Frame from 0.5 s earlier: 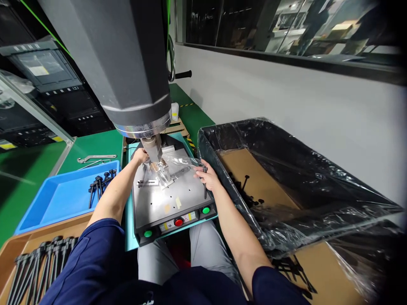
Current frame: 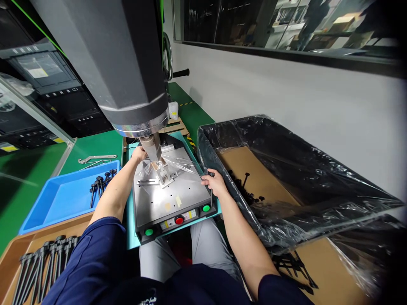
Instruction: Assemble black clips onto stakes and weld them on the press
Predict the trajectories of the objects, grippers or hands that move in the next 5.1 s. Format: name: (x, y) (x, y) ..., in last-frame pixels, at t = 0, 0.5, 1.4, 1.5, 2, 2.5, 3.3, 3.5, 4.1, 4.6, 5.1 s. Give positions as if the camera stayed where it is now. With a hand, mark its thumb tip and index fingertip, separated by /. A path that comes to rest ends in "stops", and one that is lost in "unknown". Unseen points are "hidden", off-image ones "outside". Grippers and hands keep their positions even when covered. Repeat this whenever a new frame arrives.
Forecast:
black plastic stake: (211, 177) (212, 177) (201, 170) (201, 171) (205, 176) (212, 179) (211, 189) (202, 204) (176, 228) (175, 232) (117, 241)
clear plastic film: (177, 166) (175, 166) (177, 166) (177, 166) (178, 169) (180, 169) (185, 177) stops
right hand: (204, 176)/(207, 170) (205, 176)/(208, 171) (205, 177)/(198, 172) (205, 177)/(198, 172) (208, 180)/(202, 180) (210, 181)/(205, 179) (209, 197)/(207, 194) (200, 211)/(196, 203) (168, 241)/(166, 224) (169, 229)/(164, 224) (159, 236)/(156, 231)

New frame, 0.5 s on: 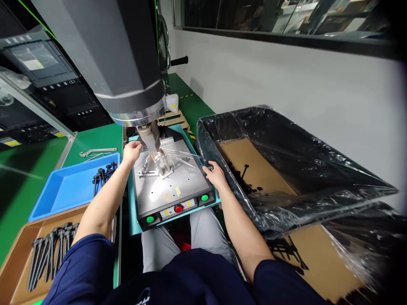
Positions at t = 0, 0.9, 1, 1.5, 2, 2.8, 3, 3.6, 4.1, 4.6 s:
black plastic stake: (211, 169) (200, 162) (200, 162) (203, 167) (210, 169) (209, 179) (200, 193) (174, 214) (174, 217) (119, 225)
clear plastic film: (174, 158) (177, 158) (177, 158) (178, 160) (179, 161) (184, 168) stops
left hand: (141, 146)/(141, 145) (186, 196)/(188, 191) (193, 191)/(191, 185) (189, 165)/(194, 166) (189, 163)/(190, 162) (196, 180)/(194, 178) (182, 188)/(179, 185) (178, 216)/(176, 213) (175, 220)/(178, 215) (123, 236)/(126, 231)
right hand: (203, 167)/(207, 162) (204, 168)/(197, 163) (204, 168)/(197, 164) (206, 171)/(201, 171) (208, 171)/(204, 170) (207, 187)/(205, 184) (198, 199)/(195, 193) (166, 225)/(165, 210) (168, 215)/(163, 211) (159, 221)/(156, 218)

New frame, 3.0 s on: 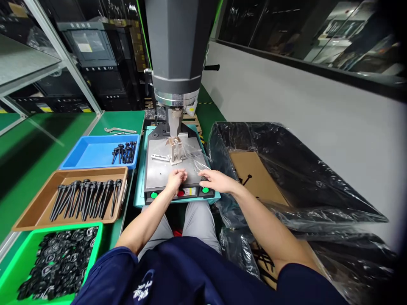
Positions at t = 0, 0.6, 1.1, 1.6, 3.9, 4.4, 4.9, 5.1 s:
black plastic stake: (204, 179) (181, 184) (180, 189) (137, 181) hidden hidden hidden hidden
round black clip: hidden hidden hidden hidden hidden (126, 213) (188, 198) (187, 203)
left hand: (188, 173)/(186, 170) (183, 189)/(182, 186) (181, 190)/(183, 189) (139, 189)/(141, 188) (61, 262)/(59, 263) (131, 216)/(128, 209) (189, 204)/(190, 195) (189, 208)/(190, 199)
right hand: (201, 183)/(199, 178) (175, 189)/(175, 179) (176, 185)/(171, 183) (167, 189)/(164, 187) unknown

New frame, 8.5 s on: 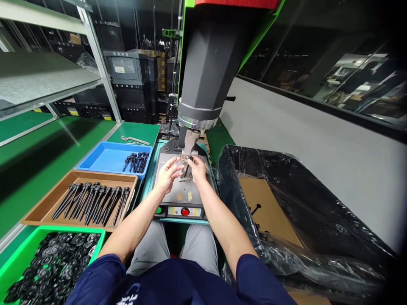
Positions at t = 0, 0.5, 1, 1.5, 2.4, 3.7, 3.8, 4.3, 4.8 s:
left hand: (178, 164)/(177, 157) (177, 161)/(176, 155) (179, 165)/(178, 158) (178, 167)/(177, 160) (171, 180)/(171, 175) (177, 190)/(179, 183) (177, 190)/(179, 184) (176, 190)/(178, 183) (176, 196)/(178, 195)
right hand: (188, 160)/(190, 156) (187, 157)/(185, 155) (200, 155)/(194, 156) unknown

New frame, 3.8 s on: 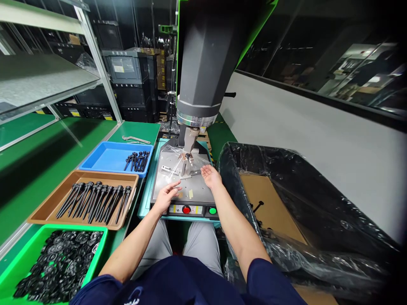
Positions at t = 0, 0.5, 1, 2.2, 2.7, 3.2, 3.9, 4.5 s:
left hand: (178, 189)/(180, 183) (177, 188)/(178, 182) (177, 195)/(179, 194) (158, 208)/(152, 196) (158, 201)/(156, 195) (180, 181)/(181, 180) (180, 173)/(183, 173) (184, 169)/(187, 169)
right hand: (208, 165)/(208, 166) (206, 163)/(206, 165) (210, 172)/(207, 175) (214, 211)/(221, 201) (214, 211)/(221, 200) (216, 212)/(219, 202) (189, 173)/(189, 166) (186, 155)/(186, 153)

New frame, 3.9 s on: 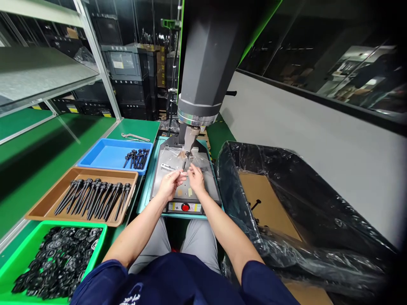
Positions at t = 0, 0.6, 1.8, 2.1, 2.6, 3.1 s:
round black clip: (189, 155) (189, 153) (189, 200) (184, 196) (177, 194) (104, 176)
black plastic stake: (185, 164) (186, 161) (189, 203) (184, 201) (176, 205) (100, 188)
left hand: (180, 171)/(183, 171) (184, 167)/(187, 167) (187, 207)/(189, 202) (184, 206)/(184, 205) (180, 210)/(181, 208) (102, 194)/(102, 190)
right hand: (189, 170)/(188, 164) (185, 153)/(186, 152) (183, 205)/(189, 198) (181, 205)/(183, 193) (176, 202)/(175, 201) (169, 210)/(169, 209)

